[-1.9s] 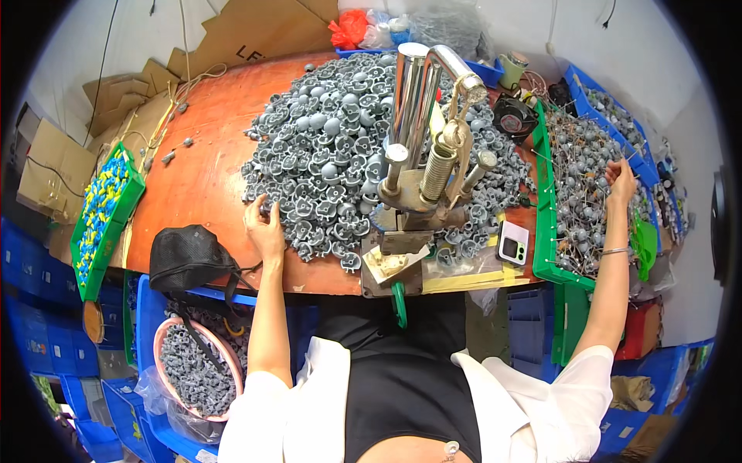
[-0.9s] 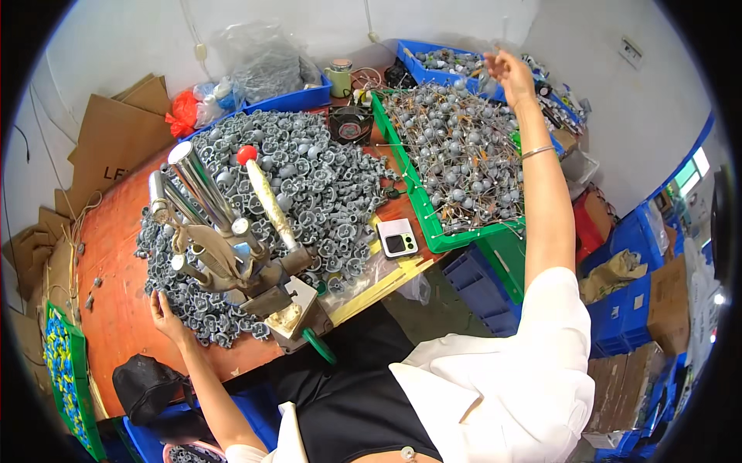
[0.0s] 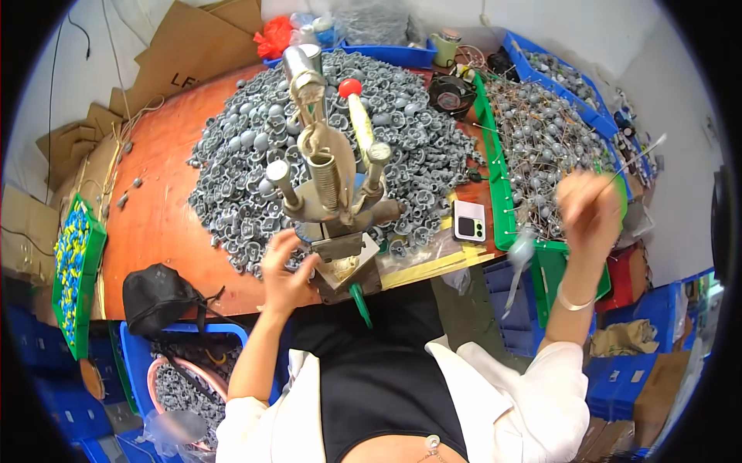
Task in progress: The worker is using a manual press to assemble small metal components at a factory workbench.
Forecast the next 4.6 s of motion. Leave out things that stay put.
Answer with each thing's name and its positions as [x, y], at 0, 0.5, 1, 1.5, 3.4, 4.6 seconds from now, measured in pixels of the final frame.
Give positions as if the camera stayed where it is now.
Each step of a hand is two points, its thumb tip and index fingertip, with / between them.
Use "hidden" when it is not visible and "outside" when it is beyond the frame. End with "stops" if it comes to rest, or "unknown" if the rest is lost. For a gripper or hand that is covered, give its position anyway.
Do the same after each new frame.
thin cord with grey ball: [556, 212] [410, 309] [398, 300] [390, 308] [349, 295] [360, 292]
grey plastic half shell: [300, 247] [318, 260] hidden hidden [344, 265] [344, 265]
small grey plastic peg: hidden hidden hidden hidden [311, 275] [309, 254]
left hand: [313, 257]/[303, 243] [335, 271]/[326, 257] [344, 273]/[339, 257] [361, 268]/[349, 255] [291, 268]/[306, 263] [303, 259]/[302, 248]
right hand: [610, 190]/[590, 212] [414, 323]/[414, 328] [408, 321]/[405, 329] [390, 323]/[390, 331] [352, 297]/[367, 304] [358, 289]/[365, 294]

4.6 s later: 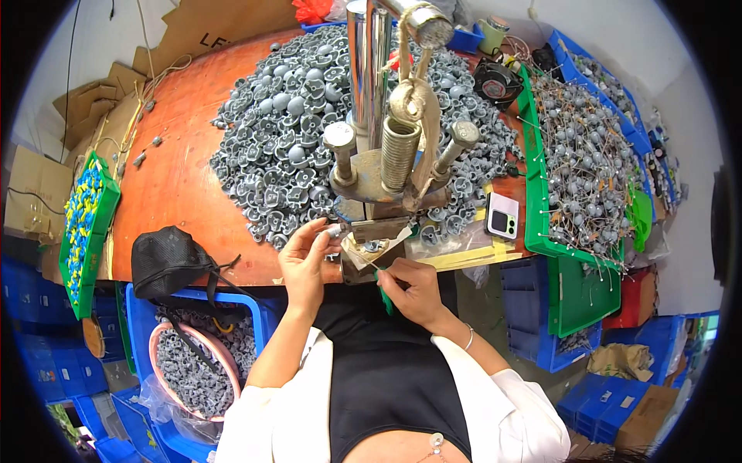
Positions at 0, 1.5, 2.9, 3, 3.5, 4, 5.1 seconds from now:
press lever with red knob: [413, 99] [413, 99] [413, 99] [413, 99] [413, 99] [472, 307] [412, 92]
thin cord with grey ball: [385, 275] [377, 278] [376, 260] [377, 259] [388, 276] [390, 274] hidden
small grey plastic peg: [335, 230] [372, 274] [363, 250] [362, 247] hidden hidden hidden
left hand: [328, 234]/[328, 223] [366, 288]/[372, 279] [364, 259]/[359, 248] [363, 256]/[356, 246] [362, 255]/[364, 241] [364, 251]/[364, 241] [176, 180]/[173, 173]
right hand: [383, 273]/[390, 279] [381, 273]/[371, 279] [375, 252]/[382, 244] [376, 253]/[379, 239] [426, 206]/[423, 198] [441, 316]/[458, 305] [602, 155]/[597, 152]

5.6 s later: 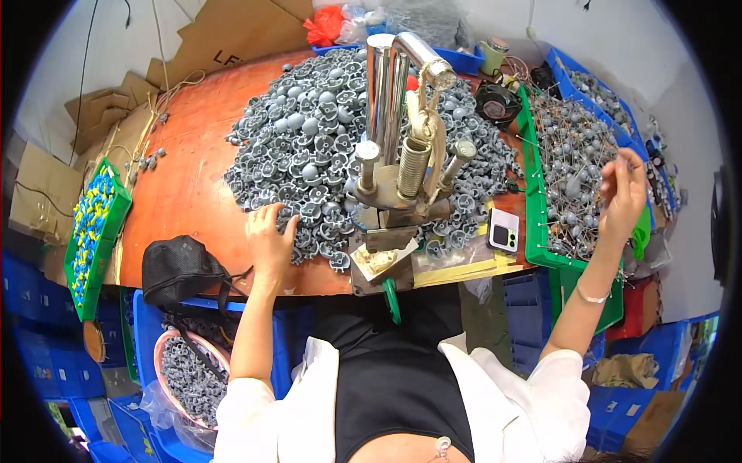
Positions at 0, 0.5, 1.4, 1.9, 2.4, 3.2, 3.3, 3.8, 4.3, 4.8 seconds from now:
press lever with red knob: [414, 112] [414, 112] [414, 112] [414, 112] [414, 112] [414, 112] [414, 112] [414, 112] [414, 112] [445, 110]
thin cord with grey ball: [609, 175] [507, 293] [416, 309] [403, 300] [391, 281] [408, 291] [409, 290] [385, 277] [385, 273] [378, 271]
grey plastic half shell: [276, 216] [378, 256] [382, 258] [382, 258] [382, 258] [382, 258] [382, 258] [382, 258] hidden hidden
small grey plastic peg: hidden hidden hidden [267, 208] [362, 265] [394, 274] [394, 273] [372, 269] [374, 262] hidden
left hand: [291, 215]/[281, 205] [373, 267]/[376, 258] [338, 246]/[335, 232] [278, 209]/[273, 203] [358, 268]/[360, 255] [332, 271]/[340, 264] [319, 264]/[328, 257] [373, 281]/[370, 266] [373, 267]/[376, 253] [370, 265]/[372, 253]
right hand: [624, 158]/[619, 148] [495, 303]/[482, 307] [432, 317]/[422, 318] [410, 306]/[409, 306] [393, 287]/[406, 293] [401, 272]/[402, 272] [402, 269]/[403, 270] [386, 272]/[390, 259] [387, 271]/[390, 256] [456, 121]/[457, 83]

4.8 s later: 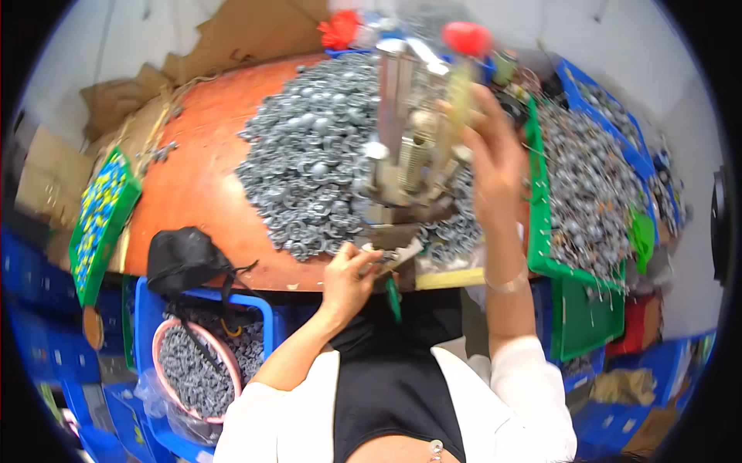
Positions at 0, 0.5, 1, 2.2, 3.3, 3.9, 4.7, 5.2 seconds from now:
press lever with red knob: [457, 116] [490, 267] hidden hidden [432, 131] stops
thin cord with grey ball: [384, 272] [379, 269] [406, 310] [362, 320] hidden hidden hidden hidden
thin cord with grey ball: hidden hidden hidden hidden hidden hidden [568, 198] [613, 171]
grey plastic half shell: hidden hidden [408, 307] [357, 306] hidden hidden hidden hidden
grey plastic half shell: hidden hidden hidden hidden hidden [241, 170] [392, 253] [393, 253]
left hand: [376, 265]/[379, 253] [380, 267]/[374, 255] [394, 323]/[393, 328] [346, 328]/[345, 338] [250, 173]/[240, 159] [244, 165]/[242, 161] [382, 263]/[380, 255] [380, 262]/[384, 257]
right hand: [467, 127]/[470, 90] [493, 276]/[496, 243] [457, 263]/[451, 266] [384, 306]/[380, 306] [373, 315]/[375, 313] [394, 310]/[400, 308] [569, 199]/[574, 204] [623, 165]/[625, 173]

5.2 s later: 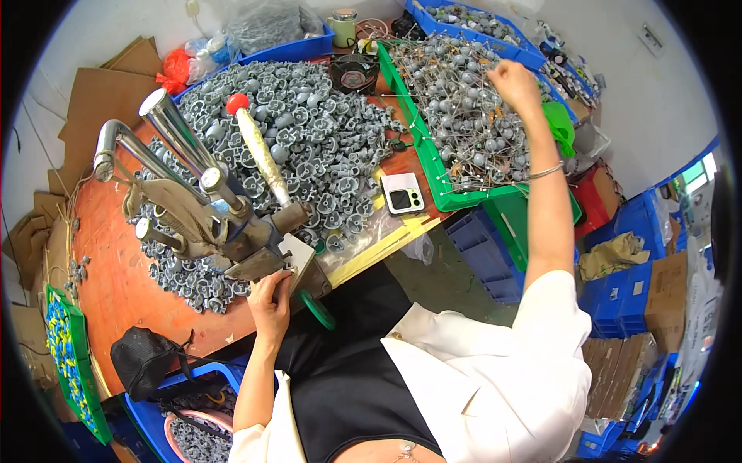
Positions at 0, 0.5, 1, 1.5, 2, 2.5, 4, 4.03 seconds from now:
press lever with red knob: [259, 152] [259, 152] [259, 152] [259, 152] [259, 152] [259, 152] [278, 145] [270, 142]
thin cord with grey ball: [489, 76] [527, 177] [373, 308] [301, 304] [304, 310] [312, 313] [317, 292] [317, 291]
small grey plastic peg: hidden hidden [150, 249] [232, 287] [268, 293] [302, 311] hidden hidden
left hand: [289, 281]/[289, 274] [173, 270]/[165, 262] [150, 249]/[151, 242] [228, 294]/[226, 280] [258, 301]/[264, 291] [295, 311]/[297, 297] [296, 278]/[293, 269] [295, 278]/[292, 269]
right hand: [497, 66]/[504, 72] [555, 135]/[542, 128] [381, 307]/[372, 309] [305, 305]/[321, 307] [309, 306]/[324, 311] [308, 301]/[303, 303] [308, 135]/[293, 118] [300, 131]/[287, 109]

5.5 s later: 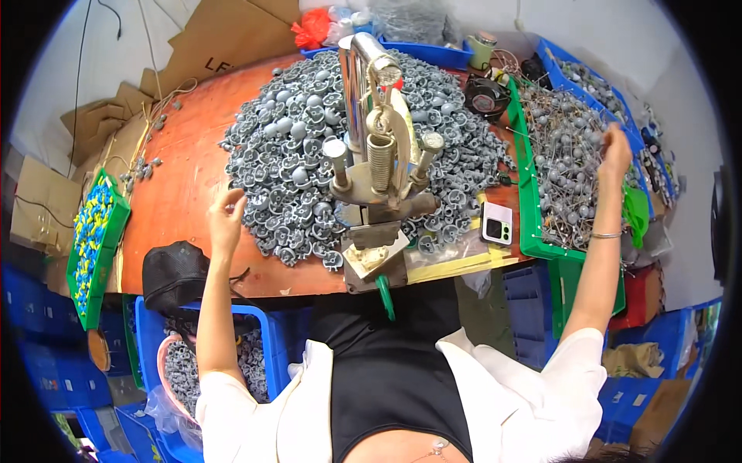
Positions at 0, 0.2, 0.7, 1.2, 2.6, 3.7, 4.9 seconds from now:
thin cord with grey ball: [606, 139] [632, 129] [569, 196] [455, 292] [373, 290] [382, 282] [373, 269]
grey plastic half shell: hidden [253, 202] [317, 239] [357, 251] [372, 255] [372, 255] hidden
small grey plastic peg: hidden hidden hidden hidden [286, 255] [377, 273] [367, 258]
left hand: [242, 199]/[241, 192] [263, 206]/[255, 194] [322, 244]/[312, 241] [382, 257]/[371, 239] [278, 260]/[275, 247] [370, 289]/[376, 273] [363, 264]/[361, 251]
right hand: [614, 123]/[607, 132] [646, 108]/[636, 115] [597, 160]/[574, 166] [469, 275]/[439, 284] [387, 294]/[389, 292] [386, 273]/[386, 285] [373, 267]/[376, 254]

